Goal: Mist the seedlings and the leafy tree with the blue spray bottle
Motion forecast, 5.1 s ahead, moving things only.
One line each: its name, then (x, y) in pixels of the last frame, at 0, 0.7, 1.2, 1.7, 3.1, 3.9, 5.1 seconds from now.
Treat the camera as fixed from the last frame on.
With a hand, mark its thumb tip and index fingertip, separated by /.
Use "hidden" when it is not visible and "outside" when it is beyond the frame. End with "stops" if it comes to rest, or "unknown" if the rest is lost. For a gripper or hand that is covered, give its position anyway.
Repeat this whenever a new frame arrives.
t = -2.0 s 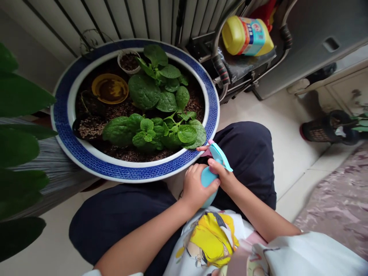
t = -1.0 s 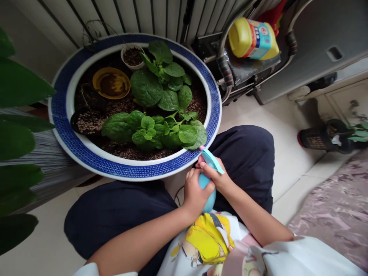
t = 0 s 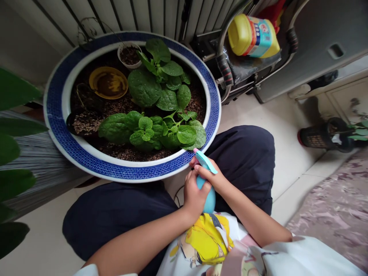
blue spray bottle with pink nozzle: (203, 183) (202, 183) (203, 183) (203, 182) (204, 175) (199, 182) (202, 182)
left hand: (208, 179)/(204, 168) (207, 179)/(205, 169) (207, 180)/(206, 173) (207, 180)/(204, 168) (200, 184)/(197, 168) (194, 184)/(189, 173) (202, 190)/(192, 170)
right hand: (194, 166)/(192, 162) (194, 167)/(192, 163) (196, 167)/(192, 160) (196, 166)/(193, 158) (196, 168)/(195, 167) (194, 174)/(190, 170) (193, 170)/(191, 170)

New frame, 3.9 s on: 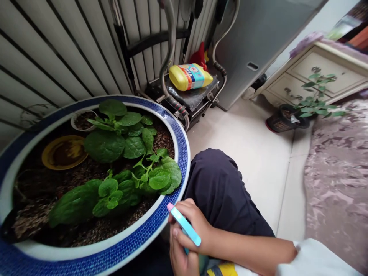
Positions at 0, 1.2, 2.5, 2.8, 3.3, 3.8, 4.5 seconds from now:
blue spray bottle with pink nozzle: (187, 232) (188, 235) (188, 233) (189, 231) (192, 218) stops
left hand: (185, 235)/(177, 220) (192, 245)/(177, 217) (197, 228)/(174, 209) (201, 229)/(176, 205) (192, 223)/(180, 204) (193, 228)/(179, 209) (188, 223)/(182, 209)
right hand: (174, 232)/(170, 225) (171, 227)/(171, 224) (176, 218)/(171, 207) (178, 217)/(174, 201) (178, 217)/(174, 201) (176, 220)/(173, 206) (179, 217)/(182, 218)

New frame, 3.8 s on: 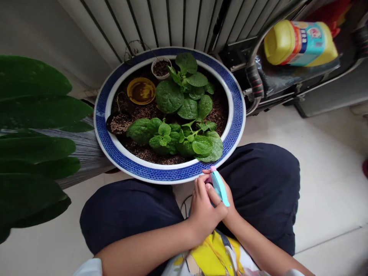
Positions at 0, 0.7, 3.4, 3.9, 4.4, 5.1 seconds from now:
blue spray bottle with pink nozzle: (219, 192) (220, 192) (170, 142) (178, 138) (196, 136) (207, 149)
left hand: (216, 197)/(211, 178) (214, 192)/(213, 179) (171, 139)/(168, 124) (184, 125)/(171, 119) unknown
right hand: (206, 183)/(204, 172) (207, 182)/(207, 185) unknown

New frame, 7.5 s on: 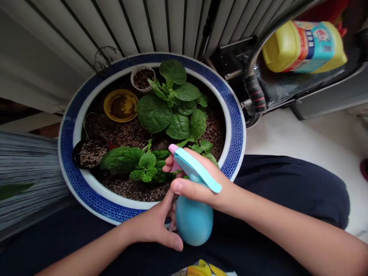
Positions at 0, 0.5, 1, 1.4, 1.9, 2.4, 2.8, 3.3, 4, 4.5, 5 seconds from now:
blue spray bottle with pink nozzle: (194, 205) (186, 222) (189, 221) (192, 216) (196, 204) (197, 210) (200, 211) (198, 207) (197, 206) (198, 205) (196, 202)
left hand: (183, 255)/(188, 185) outside/(199, 229) outside/(201, 205) outside/(203, 201) (185, 249)/(197, 190) (190, 253)/(198, 195) (190, 250)/(199, 197) (191, 268)/(195, 187) (197, 249)/(193, 187) (198, 252)/(193, 190) (192, 248)/(192, 185)
right hand: (168, 190)/(164, 158) (160, 198)/(163, 181) (170, 191)/(169, 183) (176, 187)/(181, 186) (186, 177)/(180, 161) (184, 174)/(182, 182) (181, 182)/(177, 178) (185, 162)/(182, 165) (178, 174)/(181, 178) (184, 164)/(181, 170) (187, 151)/(184, 162)

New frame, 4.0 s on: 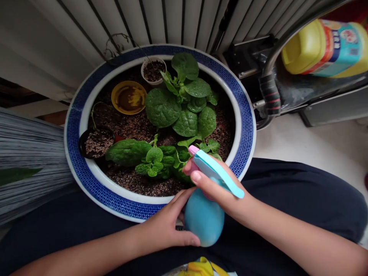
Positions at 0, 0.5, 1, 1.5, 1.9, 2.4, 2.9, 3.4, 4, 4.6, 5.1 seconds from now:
blue spray bottle with pink nozzle: (206, 205) (207, 205) (205, 202) (181, 186) (186, 203) (173, 203) (168, 193) (163, 202) (164, 203) (157, 231) (147, 225)
left hand: (202, 248)/(198, 186) (204, 251)/(199, 188) (200, 248)/(198, 184) (166, 197)/(169, 167) (198, 234)/(167, 159) (179, 174)/(180, 168) (165, 159)/(172, 161) (166, 164)/(171, 163) (165, 164)/(172, 168) (159, 188)/(162, 185) (141, 193)/(146, 192)
right hand: (191, 171)/(192, 176) (197, 161)/(192, 167) (199, 149)/(194, 159) (176, 228)/(173, 165) (178, 226)/(180, 189) (164, 233)/(175, 185) (167, 221)/(168, 174) (162, 228)/(162, 181) (162, 228)/(162, 183) (156, 269)/(152, 207) (151, 258)/(146, 204)

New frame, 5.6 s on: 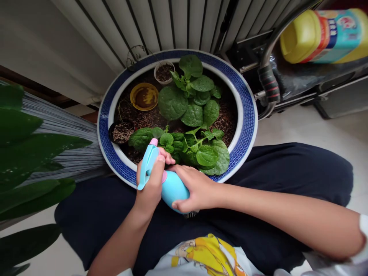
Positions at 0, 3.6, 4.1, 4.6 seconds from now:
right hand: (172, 206)/(165, 173) (166, 213)/(160, 193) (167, 214)/(160, 196) (166, 215)/(156, 201)

